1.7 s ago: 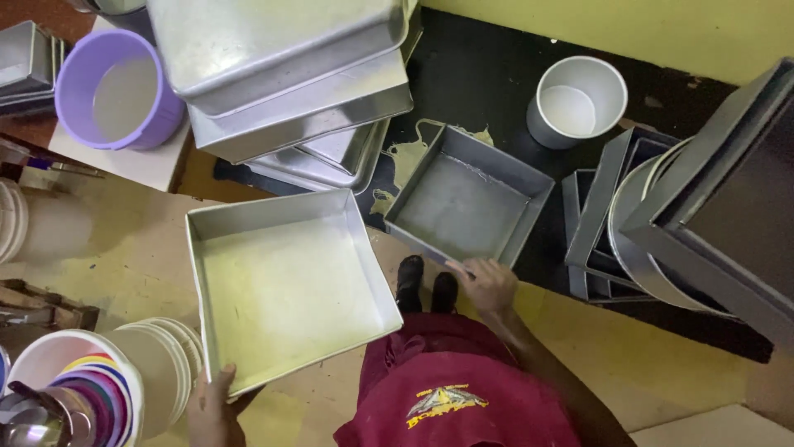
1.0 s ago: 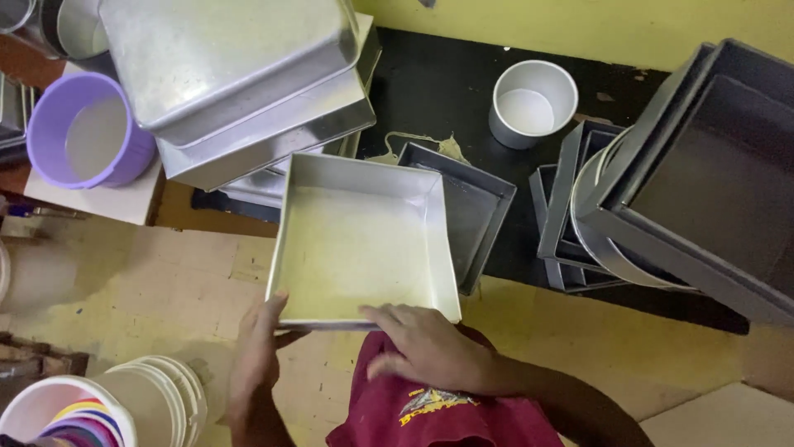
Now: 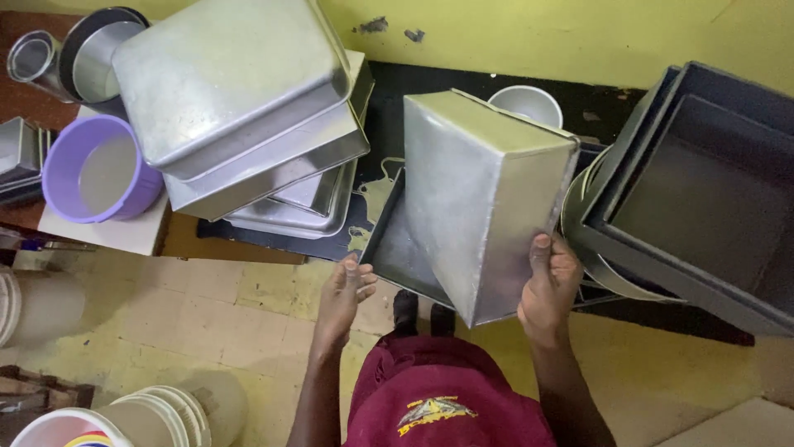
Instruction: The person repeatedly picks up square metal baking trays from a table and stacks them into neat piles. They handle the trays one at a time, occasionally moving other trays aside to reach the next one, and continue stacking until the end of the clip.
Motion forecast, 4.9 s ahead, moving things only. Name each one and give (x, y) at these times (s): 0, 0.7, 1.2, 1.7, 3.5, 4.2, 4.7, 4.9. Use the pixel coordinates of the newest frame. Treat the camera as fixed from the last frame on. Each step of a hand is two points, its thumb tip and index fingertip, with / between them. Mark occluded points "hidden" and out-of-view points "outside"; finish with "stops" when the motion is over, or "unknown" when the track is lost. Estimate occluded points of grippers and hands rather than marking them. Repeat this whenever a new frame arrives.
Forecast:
shiny silver square baking tray: (481, 202) (479, 212) (485, 195) (384, 91) (202, 74) stops
left hand: (348, 261)/(355, 256) (381, 233)/(377, 228) (358, 215)/(354, 202) (171, 114)/(155, 98) unknown
right hand: (549, 242)/(530, 246) (552, 238)/(540, 237) (534, 246)/(547, 221) (377, 156)/(434, 104) (393, 224)/(402, 212) (511, 270)/(515, 254) (598, 297)/(585, 274) (670, 320)/(657, 304)

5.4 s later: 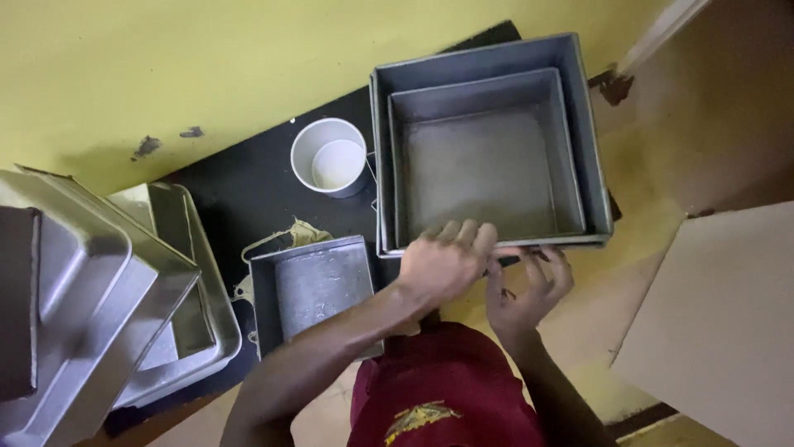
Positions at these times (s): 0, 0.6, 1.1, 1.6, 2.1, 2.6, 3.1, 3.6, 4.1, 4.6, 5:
pair of nested dark square trays: (488, 151) (486, 142) (482, 151) (485, 144) (436, 131) (199, 329) (271, 313) (291, 302) (284, 303) stops
large grey square baking tray: (484, 159) (484, 159) (484, 159) (484, 159) (484, 159) (484, 159) (484, 159) (484, 159) (484, 159) (475, 158) (444, 134)
left hand: (495, 246)/(475, 246) (490, 237)/(455, 244) (502, 266)/(462, 245) (381, 147)/(371, 155) (279, 144)/(266, 165) (109, 390)/(104, 409) (224, 366)/(225, 380) (244, 347)/(244, 363) (422, 301)/(381, 232) (472, 249)/(431, 248) (421, 206)/(374, 223)
right hand: (492, 263)/(523, 251) (497, 263)/(528, 252) (577, 162)/(593, 150) (585, 146)/(593, 153) (575, 126)/(592, 135) (294, 273)/(306, 274) (335, 259)/(341, 260) (346, 256)/(352, 259) (367, 288)/(376, 274) (407, 302)/(407, 292) (412, 294)/(410, 278)

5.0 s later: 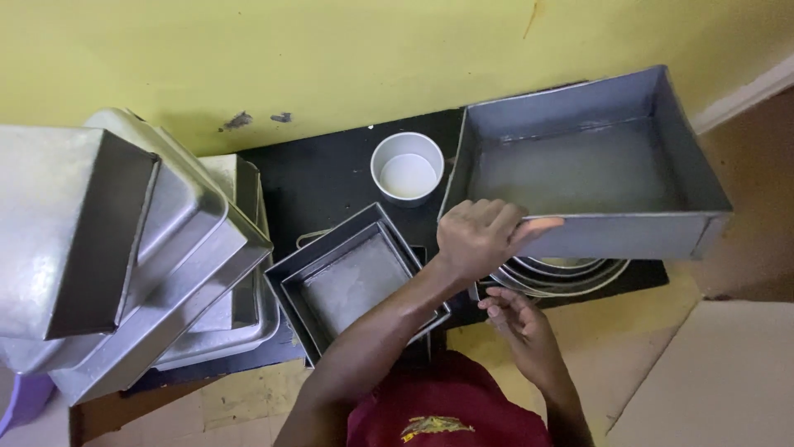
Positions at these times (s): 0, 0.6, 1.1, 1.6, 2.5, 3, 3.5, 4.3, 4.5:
large grey square baking tray: (581, 168) (508, 118) (385, 123) (374, 121) (265, 131) (13, 169) outside (4, 190) outside
left hand: (560, 226)/(506, 233) (423, 160)/(431, 180) (331, 158)/(350, 194) (308, 173)/(341, 190) (63, 262)/(17, 209) outside outside outside outside
right hand: (492, 309)/(487, 294) (493, 301)/(489, 286) (479, 294)/(474, 278) (423, 203)/(475, 181) (358, 191)/(376, 143) (122, 231)/(126, 206) (30, 258)/(41, 220) (98, 256)/(116, 194) (206, 258)/(223, 210)

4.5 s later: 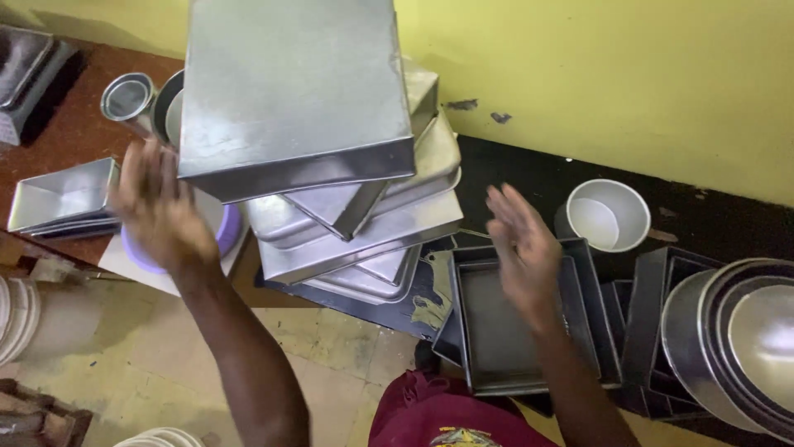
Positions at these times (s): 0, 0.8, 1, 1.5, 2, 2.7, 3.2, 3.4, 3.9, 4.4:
stack of nested round cake pans: (751, 345) (751, 345) (751, 345) (751, 345) (751, 345) (776, 358) outside outside outside outside
left hand: (153, 201)/(128, 173) (414, 308)/(424, 333) (462, 318)/(466, 338) (562, 333)/(561, 355) (630, 374)/(624, 372) (761, 388)/(720, 338) outside outside outside outside
right hand: (491, 226)/(506, 188) (600, 342)/(594, 318) (610, 358)/(604, 330) (729, 404)/(739, 381) outside outside outside outside outside outside

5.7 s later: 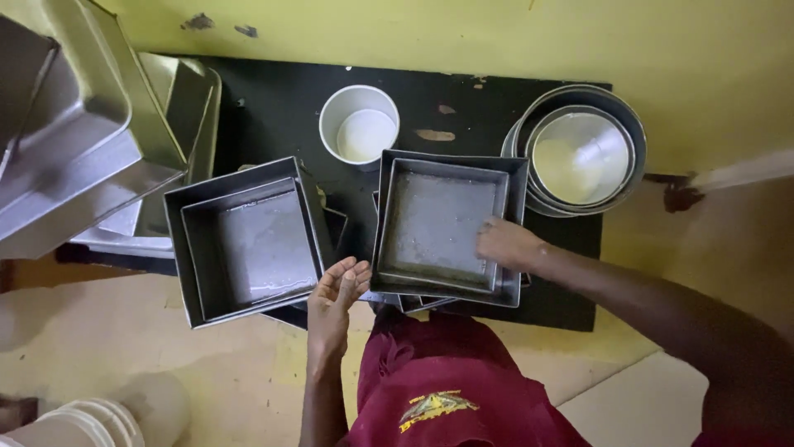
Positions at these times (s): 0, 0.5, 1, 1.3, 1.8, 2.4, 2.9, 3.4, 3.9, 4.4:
small dark grey square tray: (442, 226) (443, 225) (533, 150) (634, 119) (613, 130) stops
stained grey square baking tray: (449, 228) (449, 228) (449, 228) (449, 228) (449, 228) (449, 225) (481, 203) (298, 127) (297, 150) (336, 176)
left hand: (351, 273)/(352, 259) (355, 268)/(360, 255) (342, 262)/(351, 255) (364, 259)/(373, 254) (460, 302)/(451, 268) (468, 297)/(465, 294) (475, 279)/(445, 283) (232, 155)/(262, 156) (217, 204)/(241, 173) (197, 228)/(230, 201)
right hand: (483, 238)/(493, 246) (497, 258)/(499, 262) (557, 240)/(543, 242) (620, 202)/(598, 196) (573, 189)/(565, 176) (559, 201)/(578, 171) (535, 266)/(553, 246) (534, 276)/(542, 257) (461, 254)/(464, 223) (458, 179)/(431, 156)

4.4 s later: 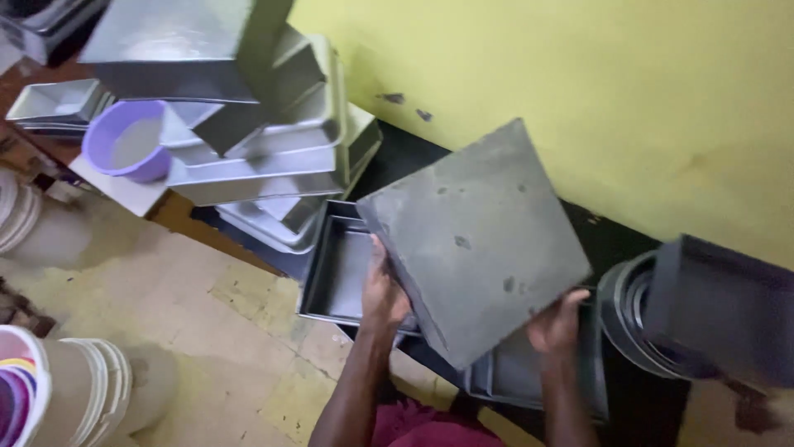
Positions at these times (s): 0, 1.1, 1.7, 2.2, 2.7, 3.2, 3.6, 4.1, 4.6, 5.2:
stained grey square baking tray: (475, 242) outside outside outside (162, 3) (162, 3) (162, 3) hidden hidden hidden
small dark square baking tray: (533, 372) (533, 372) (533, 372) (533, 372) (533, 372) (533, 372) (533, 372) (533, 372) (520, 344) (537, 345)
left hand: (373, 235)/(405, 226) outside outside outside (46, 200)/(83, 171) (239, 227)/(288, 224) (329, 272)/(359, 279) (420, 288)/(433, 290) (509, 326)/(510, 329) (472, 327)/(476, 329)
right hand: (581, 287)/(554, 259) outside outside outside (395, 185)/(406, 171) (404, 281)/(414, 256) (428, 310)/(436, 294) (517, 353)/(549, 345) (552, 309)/(547, 294) (568, 296)/(561, 291)

